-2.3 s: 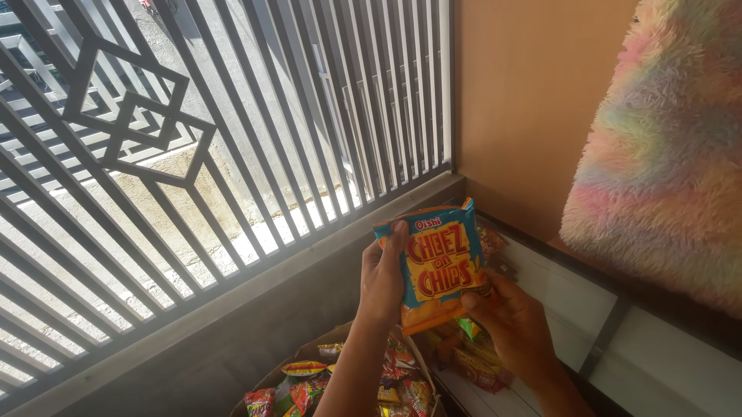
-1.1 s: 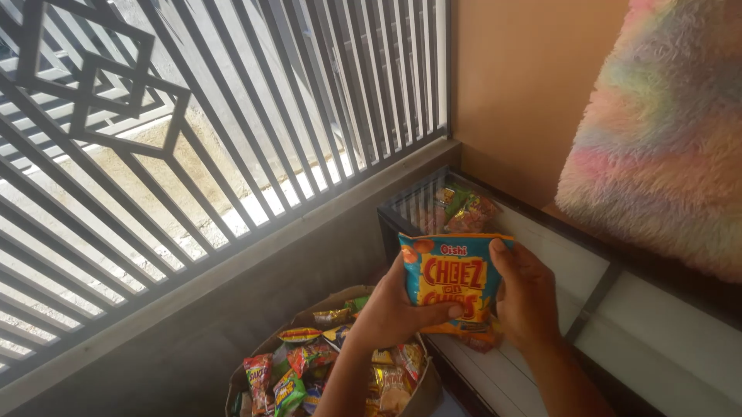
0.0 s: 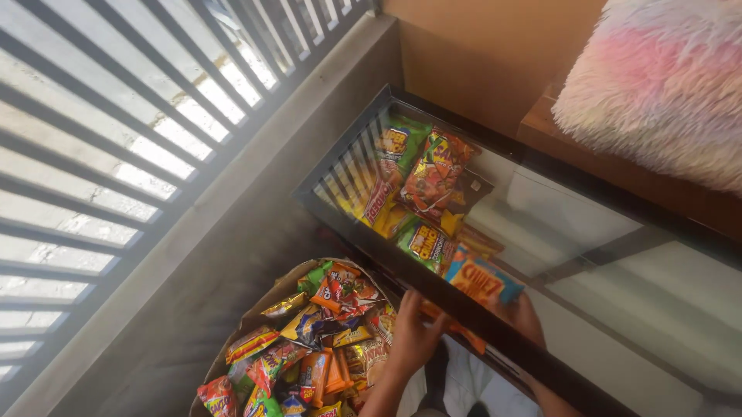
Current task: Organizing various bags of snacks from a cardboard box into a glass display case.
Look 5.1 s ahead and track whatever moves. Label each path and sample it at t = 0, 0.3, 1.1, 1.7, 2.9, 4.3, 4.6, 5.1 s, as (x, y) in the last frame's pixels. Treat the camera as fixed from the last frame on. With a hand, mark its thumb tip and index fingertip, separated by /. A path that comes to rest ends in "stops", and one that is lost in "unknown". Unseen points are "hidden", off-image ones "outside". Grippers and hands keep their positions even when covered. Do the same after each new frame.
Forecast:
blue and orange Cheez on Chips bag: (475, 290) (505, 255) (515, 227) (507, 224) (509, 221) (509, 220) (500, 221) (500, 221)
left hand: (448, 314)/(435, 286) (483, 269)/(471, 242) (489, 247)/(486, 222) (480, 245)/(486, 230) (487, 251)/(490, 227) (489, 246)/(496, 224) (415, 216)/(416, 203) (379, 207)/(356, 192)
right hand: (494, 298)/(493, 284) (526, 263)/(551, 257) (506, 243)/(552, 231) (498, 237)/(522, 219) (501, 233)/(518, 218) (501, 234)/(519, 215) (452, 225)/(454, 217) (390, 209)/(398, 201)

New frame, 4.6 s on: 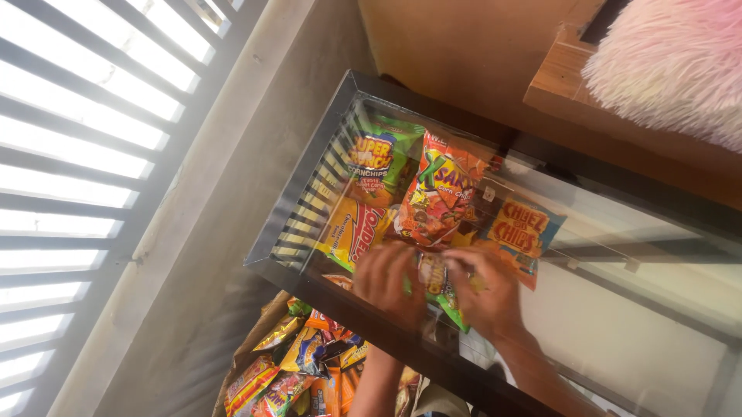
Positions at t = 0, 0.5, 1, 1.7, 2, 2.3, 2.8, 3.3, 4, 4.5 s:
yellow Loaded snack bag: (357, 233) (351, 241) (444, 274) (544, 224) (542, 220) (532, 221) (512, 227) (512, 227) (515, 218) (547, 235)
orange-red X Sakto snack bag: (441, 189) (441, 189) (441, 189) (441, 189) (441, 189) (456, 197) (412, 192) (352, 196) (358, 200) (358, 200)
dark Piattos bag with purple logo: hidden hidden hidden hidden hidden hidden (437, 199) (437, 199) (437, 199) (475, 209)
left hand: (409, 262)/(408, 248) (360, 257)/(327, 242) (447, 320)/(435, 302) (526, 254)/(533, 222) (525, 252)/(527, 218) (510, 255)/(520, 232) (422, 245)/(404, 200) (349, 231)/(333, 192) (449, 259)/(438, 216) (492, 247)/(470, 200)
right hand: (457, 261)/(458, 249) (375, 254)/(383, 232) (484, 304)/(480, 289) (538, 253)/(555, 223) (537, 246)/(549, 219) (521, 242)/(543, 216) (473, 248)/(481, 222) (426, 247)/(423, 221) (456, 241)/(481, 188) (537, 234)/(589, 221)

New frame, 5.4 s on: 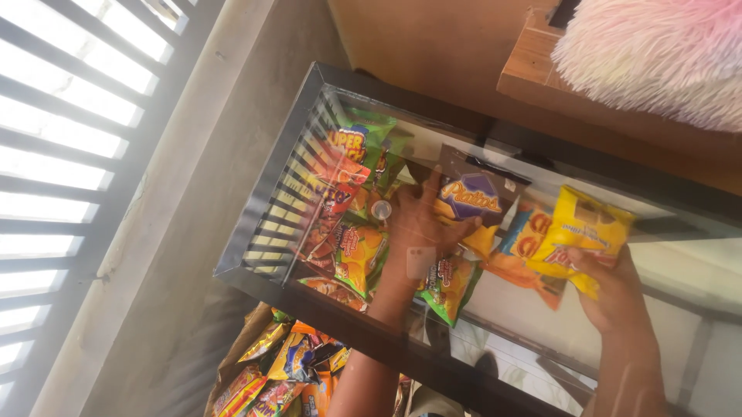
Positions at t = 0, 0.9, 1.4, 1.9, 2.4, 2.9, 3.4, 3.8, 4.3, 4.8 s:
blue and orange Cheez on Chips bag: (529, 244) (493, 229) (422, 189) hidden hidden hidden hidden hidden hidden hidden
yellow Loaded snack bag: (583, 237) (557, 226) (461, 201) (446, 199) (435, 199) stops
dark Piattos bag with purple logo: (471, 200) (518, 267) (551, 255) (551, 255) (551, 255) (529, 253) (503, 228) (504, 226) (497, 216) (489, 221)
left hand: (476, 225)/(436, 167) (464, 268)/(456, 203) (407, 220)/(403, 194) (425, 208)/(408, 178) (429, 204)/(420, 162) (458, 224)/(431, 159) (451, 207)/(433, 154) (455, 213)/(428, 163) (450, 214)/(437, 174) (446, 232)/(432, 199)
right hand: (572, 256)/(589, 219) (548, 252)/(563, 201) (445, 227)/(521, 174) (434, 226)/(478, 169) (496, 231)/(513, 201) (503, 277)/(557, 231) (481, 243)/(510, 208) (490, 250)/(528, 205) (492, 238)/(537, 199) (478, 259)/(504, 221)

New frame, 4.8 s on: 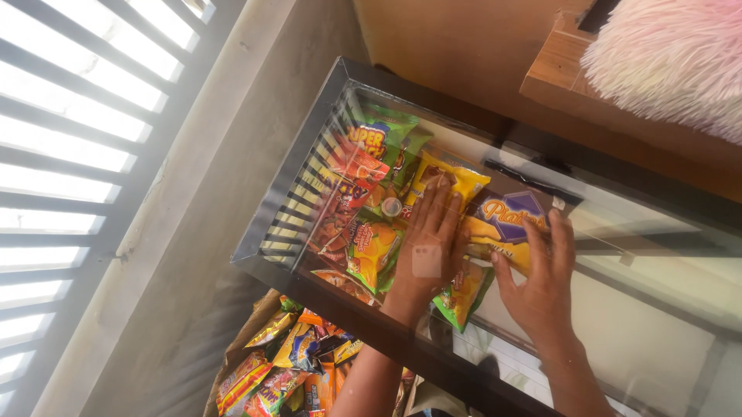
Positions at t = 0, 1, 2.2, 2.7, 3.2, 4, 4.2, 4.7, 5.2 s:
left hand: (466, 227)/(455, 194) (465, 256)/(460, 221) outside outside/(348, 409) (353, 406)/(342, 395) outside outside unknown
right hand: (495, 258)/(525, 222) (491, 269)/(519, 234) outside (379, 385)/(370, 375) (358, 395)/(366, 374) outside outside unknown

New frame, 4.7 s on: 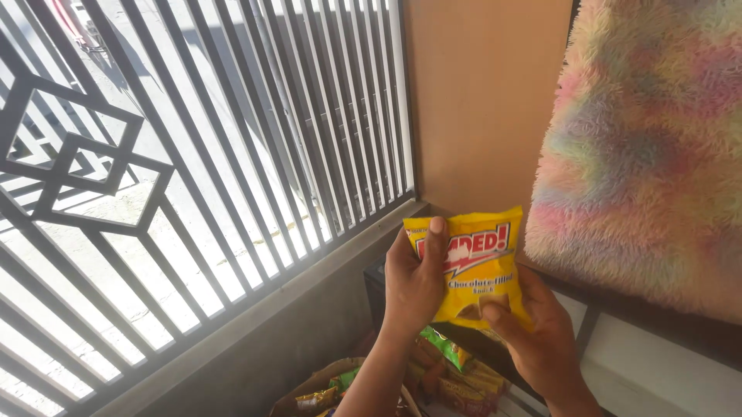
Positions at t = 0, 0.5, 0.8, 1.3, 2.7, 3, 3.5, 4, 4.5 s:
yellow Loaded snack bag: (473, 269) (458, 248) (443, 260) (461, 262) (446, 270) (437, 259) (431, 328) (425, 365) (441, 290)
left hand: (437, 224)/(447, 233) (448, 245)/(441, 216) (409, 231)/(435, 230) (417, 248)/(414, 226) (395, 235)/(378, 229) (413, 246)/(417, 239) (386, 321)/(400, 296) (411, 366)/(426, 369) (432, 318)/(423, 298)
right hand: (490, 308)/(495, 260) (443, 327)/(455, 274) (480, 295)/(496, 246) (469, 295)/(490, 261) (475, 301)/(483, 269) (441, 346)/(450, 297) (451, 377)/(448, 330) (445, 393)/(447, 377) (449, 317)/(468, 305)

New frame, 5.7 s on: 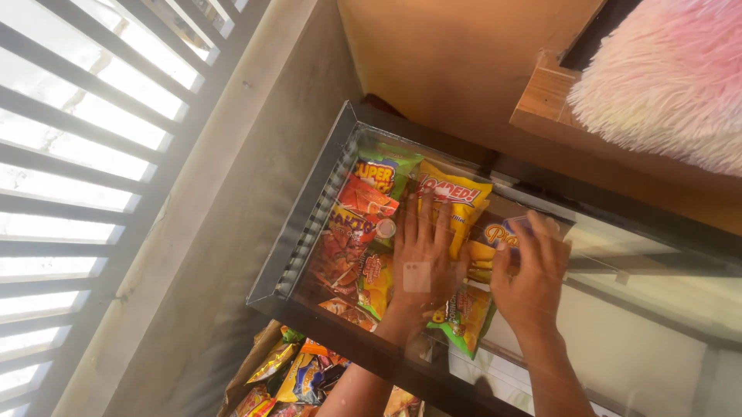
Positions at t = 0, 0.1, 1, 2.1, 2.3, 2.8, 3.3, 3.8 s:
yellow Loaded snack bag: (446, 211) (446, 210) (443, 231) (443, 231) (443, 231) (443, 231) (443, 231) hidden
left hand: (464, 248)/(445, 199) (461, 249)/(445, 200) (438, 284)/(414, 251) outside outside outside outside unknown
right hand: (503, 246)/(512, 223) (491, 248)/(500, 223) (449, 286)/(444, 264) outside outside outside outside unknown

